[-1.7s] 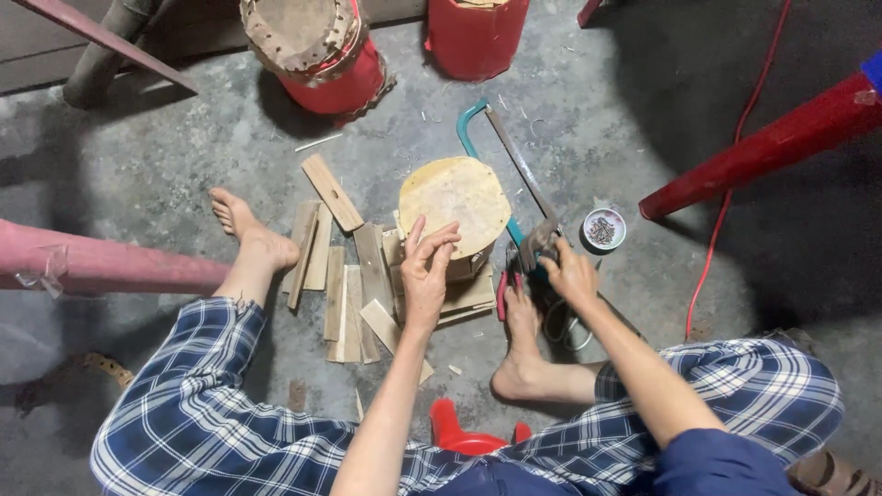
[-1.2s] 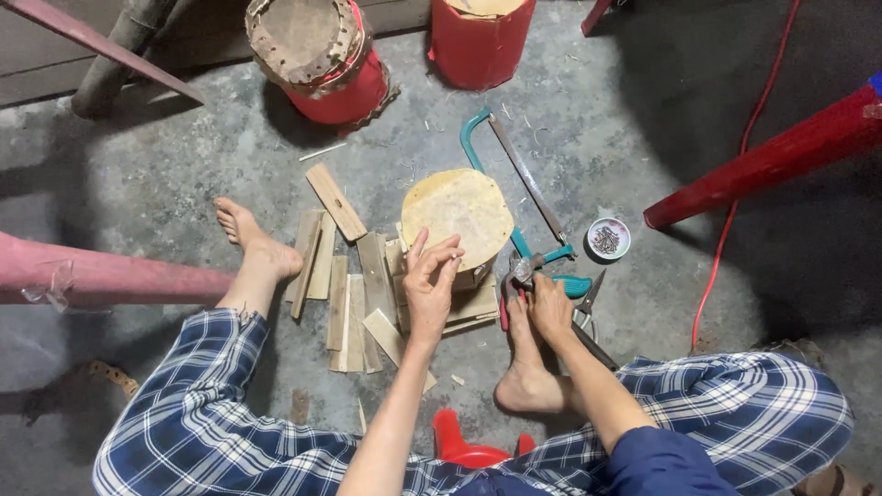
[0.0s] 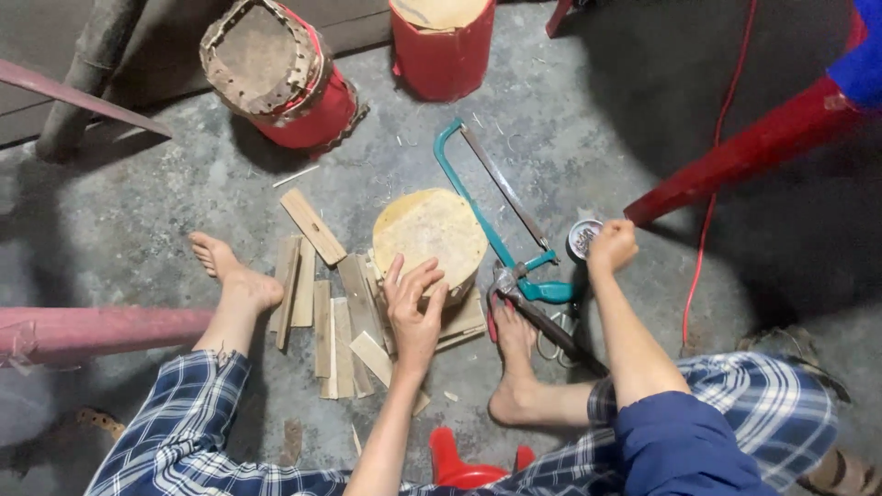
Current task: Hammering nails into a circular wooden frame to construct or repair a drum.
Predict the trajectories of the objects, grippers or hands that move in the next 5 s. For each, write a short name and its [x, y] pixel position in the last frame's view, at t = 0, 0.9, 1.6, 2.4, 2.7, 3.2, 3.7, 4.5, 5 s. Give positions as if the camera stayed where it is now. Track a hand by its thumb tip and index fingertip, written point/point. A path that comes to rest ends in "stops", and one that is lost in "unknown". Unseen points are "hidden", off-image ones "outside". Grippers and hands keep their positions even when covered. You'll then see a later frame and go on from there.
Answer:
small white bowl of nails: [587, 240] [565, 178] [393, 320] [381, 325] [383, 326] [392, 323] [390, 301] [394, 309] [387, 307]
left hand: [448, 284]/[442, 274] [430, 279]/[433, 273] [341, 314]/[386, 254] [337, 325]/[382, 261] [340, 326]/[386, 262] [360, 325]/[391, 262] [380, 319]/[391, 265] [366, 311]/[385, 255] [360, 311]/[376, 254]
right hand: [612, 222]/[608, 226] [581, 192]/[582, 188] [432, 299]/[424, 257] [432, 364]/[405, 328] [423, 350]/[414, 326] [414, 324]/[413, 319] [395, 307]/[416, 314] [423, 337]/[421, 332] [425, 357]/[427, 351]

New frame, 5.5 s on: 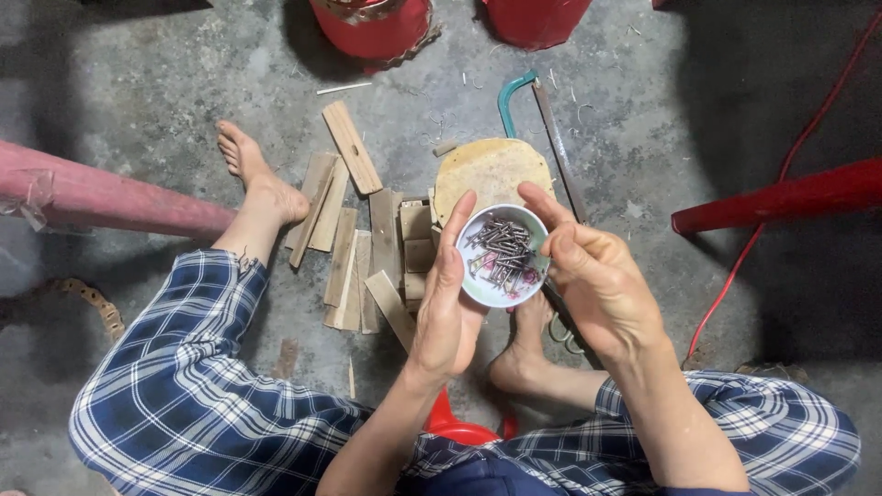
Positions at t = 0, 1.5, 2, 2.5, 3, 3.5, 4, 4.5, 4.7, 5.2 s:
small wooden drum with pale hide top: [492, 183] [482, 205] [474, 203] [458, 210] [450, 216] [455, 213] [456, 205] stops
small white bowl of nails: [502, 256] [628, 257] [636, 248] stops
small metal nail: [540, 252] hidden hidden hidden [555, 181] [550, 184] [556, 176] [546, 174] [504, 216] [469, 250]
left hand: [456, 250]/[471, 196] [440, 188]/[429, 162] [423, 186]/[420, 164] [407, 206]/[398, 178] [408, 204]/[395, 174] [400, 201]/[398, 173] [468, 257]/[452, 207] [461, 265]/[464, 233] [462, 263]/[466, 239] [465, 262]/[466, 243]
right hand: [555, 243]/[545, 259] [663, 248]/[658, 253] [540, 178]/[531, 189] [517, 183]/[512, 188] [519, 177]/[511, 190] [518, 172]/[512, 183] [591, 156]/[588, 162] [556, 177]/[557, 166] [510, 214]/[510, 202] [474, 250]/[472, 249]

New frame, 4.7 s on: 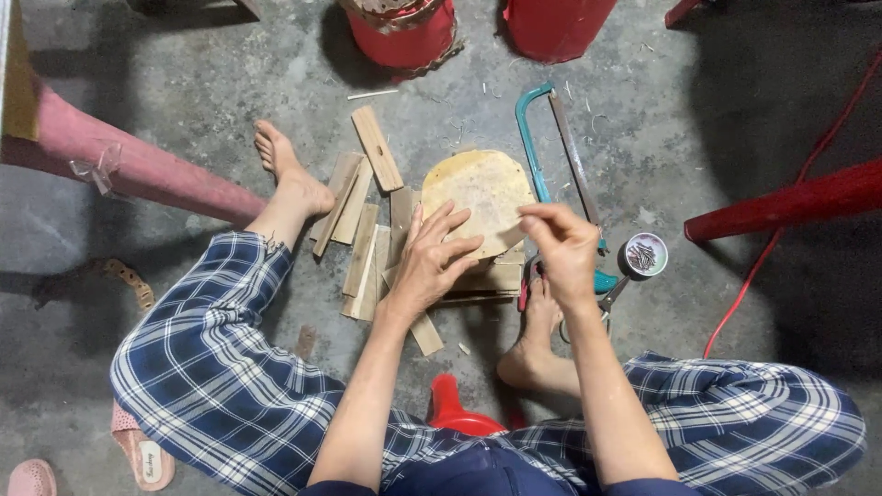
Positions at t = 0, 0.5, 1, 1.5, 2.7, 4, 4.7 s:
claw hammer with dark handle: [570, 300] [570, 300] [570, 300] [570, 300] [577, 292] [580, 259] [565, 260]
small metal nail: [518, 220] [484, 250] [479, 251] [483, 246] hidden hidden hidden
left hand: [478, 265]/[482, 242] [481, 264]/[482, 245] [480, 262]/[483, 244] [488, 258]/[487, 248] [488, 256]/[485, 253] stops
right hand: [524, 219]/[524, 207] [489, 251]/[488, 249] [484, 244]/[485, 258] [500, 255]/[486, 252] [549, 278]/[557, 273] [528, 274]/[533, 265] [511, 280]/[521, 268]

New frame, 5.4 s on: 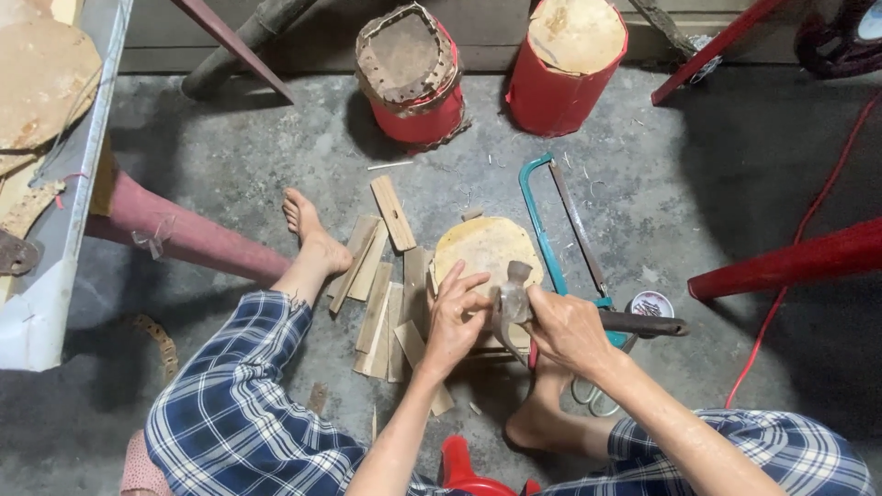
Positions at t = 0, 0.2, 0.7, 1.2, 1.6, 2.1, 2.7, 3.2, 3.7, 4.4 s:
left hand: [488, 313]/[491, 310] [487, 314]/[491, 311] [488, 311]/[490, 310] [488, 319]/[492, 311] [485, 317]/[491, 311] [483, 316]/[491, 308] [484, 317]/[480, 291] stops

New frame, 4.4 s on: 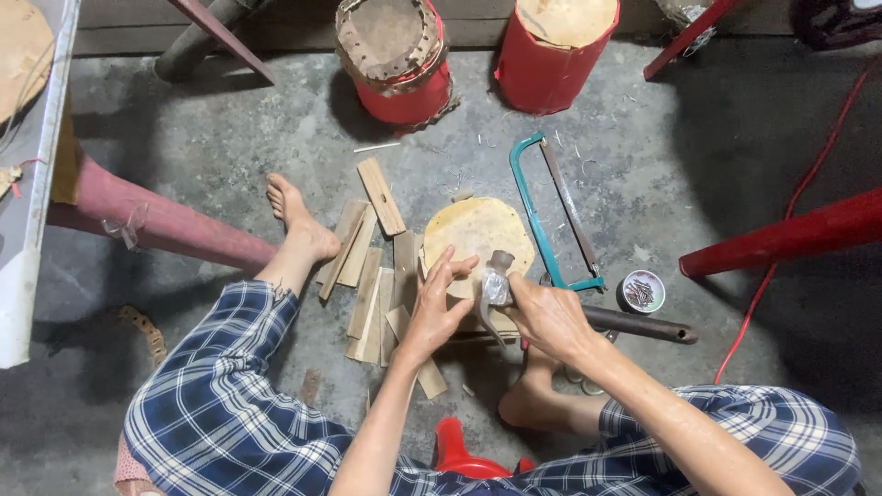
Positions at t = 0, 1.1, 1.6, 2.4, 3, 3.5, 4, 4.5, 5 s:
claw hammer with dark handle: [573, 311] [603, 306] [599, 296] [602, 292] [625, 292] [629, 296] [610, 309] [658, 277] [683, 335]
left hand: [473, 305]/[470, 277] [481, 293]/[482, 288] [448, 273]/[420, 234] [429, 241]/[417, 222] [426, 242]/[415, 214] [368, 233]/[365, 217] [362, 234]/[360, 220] [369, 233]/[370, 219] [369, 233]/[370, 220]
right hand: [511, 311]/[520, 298] [544, 286]/[562, 278] [543, 283]/[555, 275] [560, 268]/[575, 261] [596, 261]/[607, 264] [602, 264]/[611, 267] [584, 280]/[596, 282] [641, 240]/[648, 243] [682, 315]/[698, 320]

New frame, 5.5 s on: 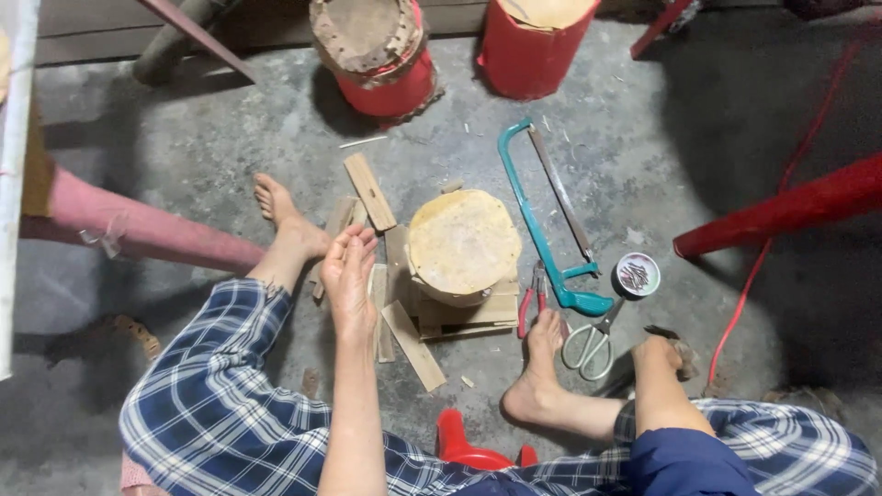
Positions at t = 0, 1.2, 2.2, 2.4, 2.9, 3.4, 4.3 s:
small wooden drum with pale hide top: [463, 244] [462, 246] [464, 261] [464, 261] [463, 243] [465, 215] [451, 234]
left hand: [355, 234]/[356, 223] [392, 239]/[416, 220] [86, 323]/[63, 298] [150, 301]/[143, 277] [416, 236]/[407, 225] [431, 225]/[398, 187] [360, 259]/[361, 252]
right hand: [680, 354]/[666, 355] [504, 210]/[489, 197] [584, 208]/[568, 201] [589, 211]/[576, 201] [505, 220]/[509, 196] [512, 194]/[517, 154] [735, 209]/[734, 191]

